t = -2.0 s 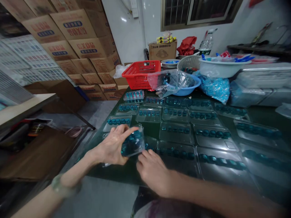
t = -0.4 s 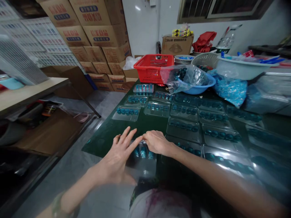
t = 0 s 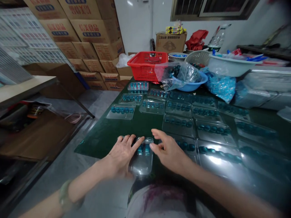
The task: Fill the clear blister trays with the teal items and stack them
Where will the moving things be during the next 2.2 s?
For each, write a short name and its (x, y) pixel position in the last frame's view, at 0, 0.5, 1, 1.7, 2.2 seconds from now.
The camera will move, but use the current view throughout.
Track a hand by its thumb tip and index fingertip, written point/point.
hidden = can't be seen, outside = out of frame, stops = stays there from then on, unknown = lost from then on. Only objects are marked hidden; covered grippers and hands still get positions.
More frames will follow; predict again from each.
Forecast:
clear blister tray with teal items: (142, 156) (122, 149) (115, 141) (123, 108) (116, 127)
clear blister tray with teal items: (131, 99) (131, 99) (131, 99) (131, 99) (111, 113)
left hand: (132, 175)/(143, 137) (115, 165)/(123, 137) (103, 157)/(116, 128) (115, 120)/(126, 100) (112, 140)/(114, 117)
right hand: (152, 143)/(151, 130) (130, 154)/(136, 146) (122, 137)/(123, 136) (125, 112)/(128, 112) (120, 125)/(123, 126)

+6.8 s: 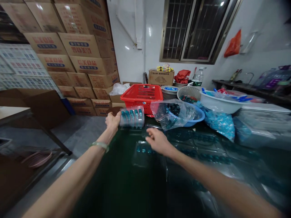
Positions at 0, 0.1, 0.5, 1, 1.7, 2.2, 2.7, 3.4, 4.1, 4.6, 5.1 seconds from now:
clear blister tray with teal items: (146, 153) (147, 155) (145, 172) (110, 216) (96, 217) (142, 185) (130, 146) (129, 140) stops
clear blister tray with teal items: (150, 130) (150, 130) (150, 130) (150, 148) (142, 205) hidden hidden hidden hidden hidden hidden
clear blister tray with teal items: hidden hidden hidden hidden outside outside outside outside outside (199, 186) (198, 202)
left hand: (122, 113)/(119, 113) (133, 124)/(128, 117) (134, 197)/(143, 155) outside/(106, 196) outside/(89, 203) outside/(148, 172) (133, 159)/(139, 139) outside outside/(194, 199) outside/(202, 171) outside/(201, 186)
right hand: (147, 139)/(146, 133) (150, 162)/(148, 155) (143, 193)/(142, 189) (147, 159)/(147, 160) (157, 202)/(149, 192) outside/(195, 217) outside outside outside outside outside

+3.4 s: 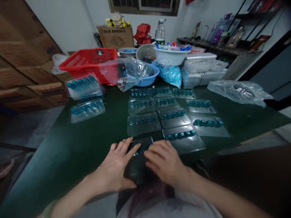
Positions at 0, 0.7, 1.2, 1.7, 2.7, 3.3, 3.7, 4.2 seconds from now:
clear blister tray with teal items: (140, 157) (135, 137) (147, 121) (146, 129) hidden (110, 167) stops
clear blister tray with teal items: (141, 105) (141, 105) (141, 105) (141, 105) (141, 105) (114, 129) (117, 122) (117, 121)
small teal item: hidden hidden (177, 138) (174, 131) hidden hidden hidden hidden
small teal item: hidden (144, 143) hidden hidden hidden (129, 172) (129, 172) (128, 168)
left hand: (134, 185)/(140, 145) (125, 151)/(132, 124) (144, 135)/(147, 111) (137, 143)/(144, 119) unknown
right hand: (151, 162)/(147, 157) (163, 171)/(160, 170) (181, 129)/(169, 131) (176, 125)/(167, 130) (115, 77)/(111, 71) (127, 122)/(130, 122) (129, 117)/(128, 118) (136, 172)/(124, 179)

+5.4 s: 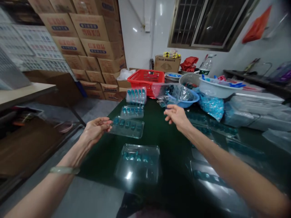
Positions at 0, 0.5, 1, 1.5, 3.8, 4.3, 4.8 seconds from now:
clear blister tray with teal items: (138, 163) (138, 163) (138, 163) (141, 163) hidden hidden (155, 146)
clear blister tray with teal items: (126, 127) (116, 143) (99, 151) (103, 149) stops
left hand: (113, 124)/(110, 119) (97, 144)/(95, 138) (80, 158)/(78, 152) (134, 182)/(136, 168) unknown
right hand: (166, 110)/(167, 106) (154, 146)/(151, 150) (151, 145)/(152, 149) (154, 147)/(153, 152) (163, 94)/(164, 92) (161, 92)/(159, 94) (188, 84)/(187, 78)

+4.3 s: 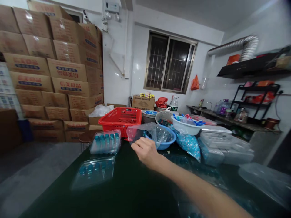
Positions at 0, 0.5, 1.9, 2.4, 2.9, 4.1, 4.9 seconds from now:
right hand: (138, 144)/(136, 145) (165, 131)/(163, 125) outside outside outside outside unknown

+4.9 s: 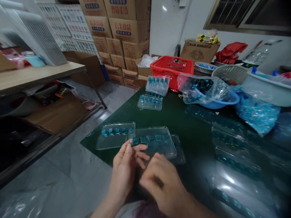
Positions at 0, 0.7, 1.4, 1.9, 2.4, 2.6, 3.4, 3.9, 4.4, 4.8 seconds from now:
clear blister tray with teal items: (152, 144) (148, 156) (154, 157) (157, 154) (147, 158) (145, 156) (126, 131) (122, 134) (117, 133) (117, 133)
clear blister tray with teal items: (173, 151) (173, 151) (173, 151) (173, 151) (173, 151) (173, 151) (165, 147) (167, 146) (175, 156) (174, 158)
left hand: (133, 146)/(135, 141) (131, 155)/(129, 144) (132, 152)/(137, 154) (84, 151)/(83, 153) (137, 196)/(147, 154) (129, 193)/(142, 150) (117, 142)/(125, 118) (111, 149)/(121, 122) (164, 175)/(176, 141) (158, 178)/(176, 146)
right hand: (141, 180)/(147, 186) (167, 158)/(162, 153) (168, 160)/(164, 153) (171, 157)/(168, 150) (154, 167)/(149, 161) (152, 164)/(147, 159) (180, 166)/(173, 159) (179, 163)/(173, 166) (182, 172)/(176, 177) (184, 179)/(175, 181)

